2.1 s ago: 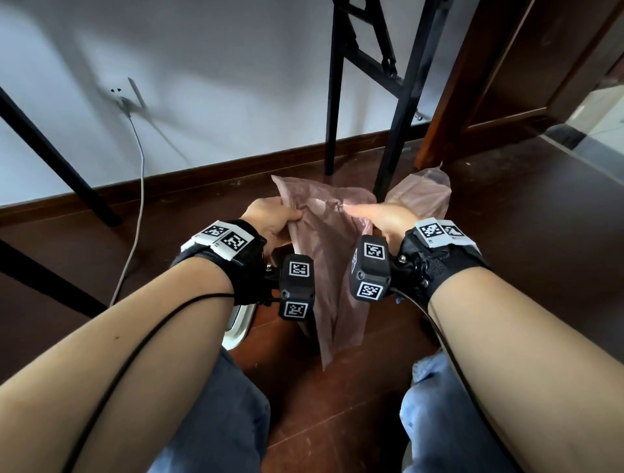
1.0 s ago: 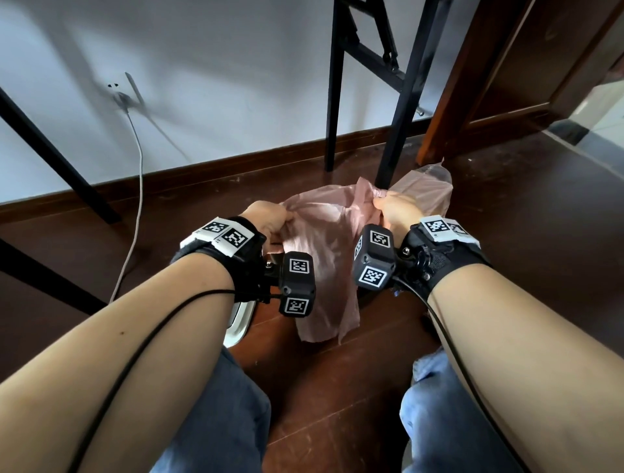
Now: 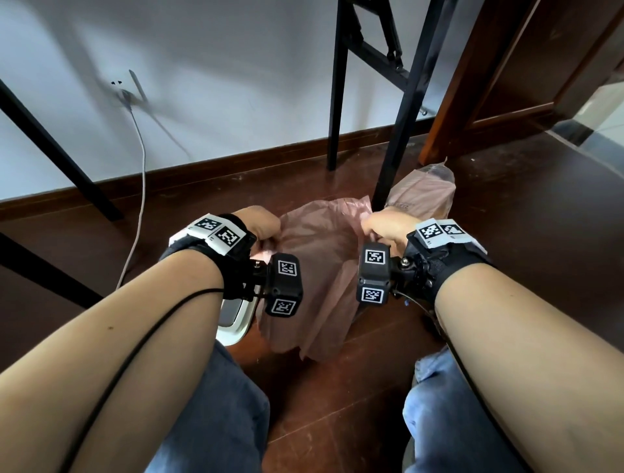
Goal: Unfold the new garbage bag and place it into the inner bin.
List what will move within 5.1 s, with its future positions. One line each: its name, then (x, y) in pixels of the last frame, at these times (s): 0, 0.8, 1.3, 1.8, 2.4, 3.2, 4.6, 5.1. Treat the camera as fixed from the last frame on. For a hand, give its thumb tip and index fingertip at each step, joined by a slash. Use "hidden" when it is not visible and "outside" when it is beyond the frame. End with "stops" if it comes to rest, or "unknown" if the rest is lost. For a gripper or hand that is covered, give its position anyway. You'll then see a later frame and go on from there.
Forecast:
empty pink garbage bag: (317, 268) (338, 237) (333, 251) (327, 247) (326, 239) (331, 240) (334, 244) (326, 247)
left hand: (272, 240)/(282, 238) (305, 169)/(320, 201) (306, 222)/(315, 205) (308, 223)/(324, 208) (271, 230)/(282, 224) (305, 196)/(304, 198) (306, 234)/(308, 235) (318, 224)/(314, 225)
right hand: (363, 230)/(364, 232) (350, 202)/(335, 199) (352, 200)/(361, 207) (336, 200)/(340, 211) (368, 197)/(367, 204) (385, 192)/(382, 197) unknown

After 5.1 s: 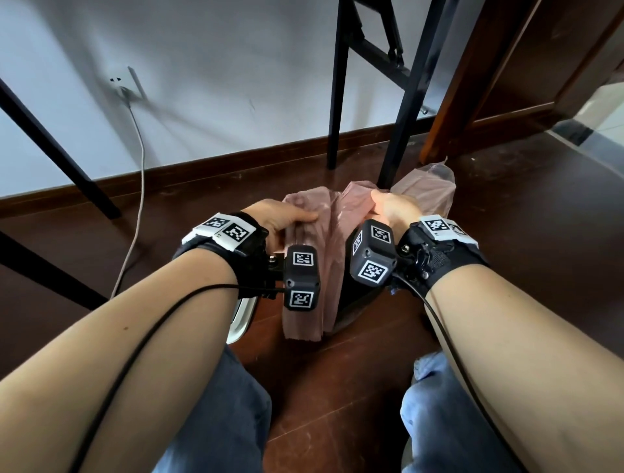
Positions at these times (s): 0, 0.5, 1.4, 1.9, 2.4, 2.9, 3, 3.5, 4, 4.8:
empty pink garbage bag: (327, 246) (328, 232) (328, 219) (330, 223) (320, 215) (323, 215) (323, 218) (327, 230) (333, 270) (327, 242)
left hand: (318, 223)/(315, 223) (286, 201)/(295, 202) (285, 214)/(298, 214) (320, 213)/(314, 219) (305, 186)/(299, 200) (317, 206)/(316, 210) (322, 206)/(322, 207) (304, 229)/(302, 226) (314, 275)/(298, 255) (276, 212)/(285, 188)
right hand: (369, 194)/(361, 195) (388, 174)/(369, 188) (362, 189)/(359, 196) (360, 190)/(357, 198) (340, 205)/(339, 206) (340, 193)/(346, 204) (326, 191)/(333, 202) unknown

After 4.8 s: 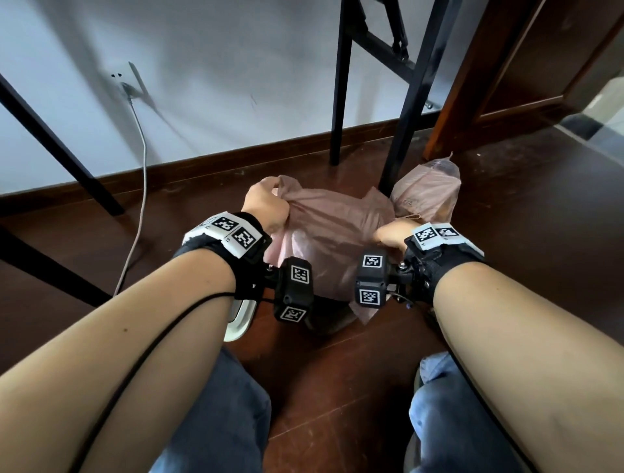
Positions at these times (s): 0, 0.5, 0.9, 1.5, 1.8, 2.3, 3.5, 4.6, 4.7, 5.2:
empty pink garbage bag: (330, 239) (331, 255) (331, 249) (342, 292) (351, 302) (343, 282) (344, 293) (342, 286) stops
left hand: (278, 209)/(287, 185) (336, 214)/(341, 207) (309, 206)/(316, 204) (328, 243)/(342, 202) (329, 219)/(336, 223) (317, 195)/(314, 186) (341, 223)/(338, 181) (345, 222)/(338, 219) (345, 224)/(337, 219) (337, 206)/(338, 209)
right hand: (376, 239)/(381, 234) (344, 223)/(328, 202) (358, 213)/(344, 200) (333, 209)/(333, 219) (340, 222)/(332, 215) (326, 265)/(324, 246) (325, 197)/(328, 211) (336, 198)/(339, 203) (333, 204)/(337, 206) (335, 213)/(337, 200)

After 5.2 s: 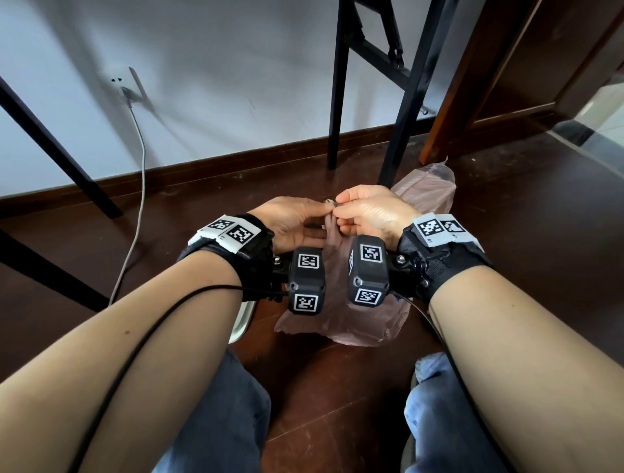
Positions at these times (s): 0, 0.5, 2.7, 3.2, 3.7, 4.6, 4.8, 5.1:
empty pink garbage bag: (337, 288) (334, 273) (333, 218) (336, 206) (329, 261) (348, 242) (360, 268) (340, 272)
left hand: (335, 209)/(335, 212) (296, 204)/(304, 199) (269, 216)/(261, 215) (281, 200)/(267, 195) (292, 232)/(291, 219) (314, 231)/(322, 211) (325, 251)/(338, 254) (295, 229)/(294, 232)
right hand: (333, 216)/(334, 203) (359, 214)/(353, 212) (390, 203)/(390, 196) (403, 200)/(403, 195) (359, 275)/(382, 249) (388, 210)/(382, 214) (382, 219)/(385, 229) (365, 229)/(366, 249)

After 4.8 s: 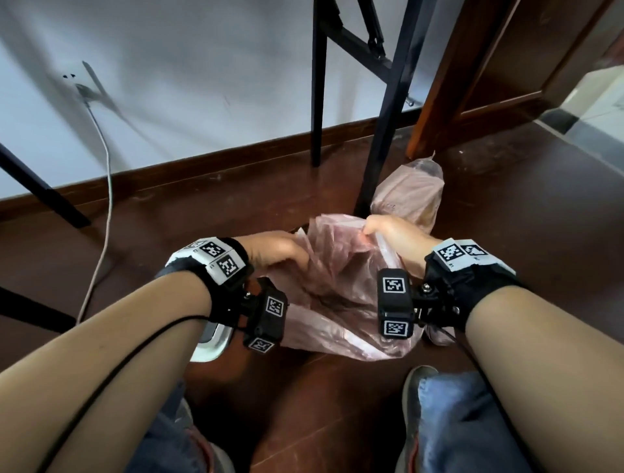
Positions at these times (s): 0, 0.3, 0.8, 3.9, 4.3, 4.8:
empty pink garbage bag: (341, 288) (321, 287) (305, 266) (314, 275) (315, 279) (305, 277)
left hand: (303, 269)/(317, 273) (272, 242)/(270, 245) (255, 236)/(254, 234) unknown
right hand: (364, 231)/(367, 245) (348, 239)/(349, 260) (336, 233)/(338, 237) (390, 281)/(391, 285) (401, 285)/(388, 288) (284, 328)/(296, 294)

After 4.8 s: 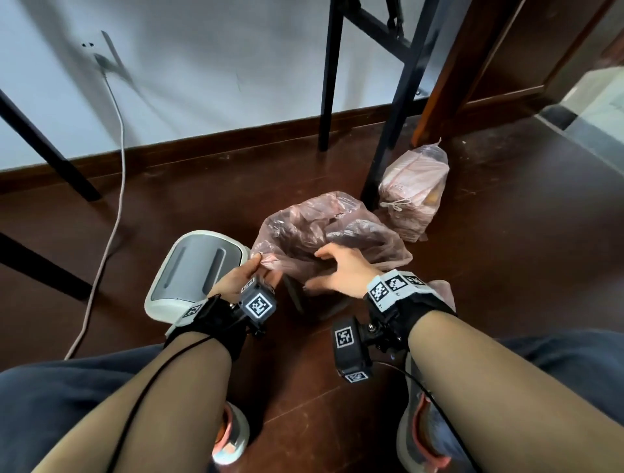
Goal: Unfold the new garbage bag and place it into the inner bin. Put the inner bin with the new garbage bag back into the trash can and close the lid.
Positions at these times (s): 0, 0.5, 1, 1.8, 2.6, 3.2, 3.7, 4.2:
empty pink garbage bag: (327, 239) (313, 244) (318, 256) (330, 255) (326, 251) (329, 251) (319, 249) (319, 249)
gray and white trash can lid: (197, 275) (197, 275) (197, 275) (197, 275) (197, 275) (197, 275) (197, 275) (173, 274)
left hand: (260, 256)/(275, 258) (240, 257)/(252, 266) (246, 274)/(247, 278) (266, 233)/(290, 251) (301, 248)/(287, 246) (304, 253)/(297, 245) (248, 261)/(245, 253) (167, 295)/(169, 290)
right hand: (305, 286)/(314, 258) (332, 287)/(334, 285) (346, 312)/(344, 313) (392, 222)/(383, 245) (333, 210)/(327, 222) (360, 216)/(357, 224) (319, 236)/(315, 237) (233, 293)/(230, 287)

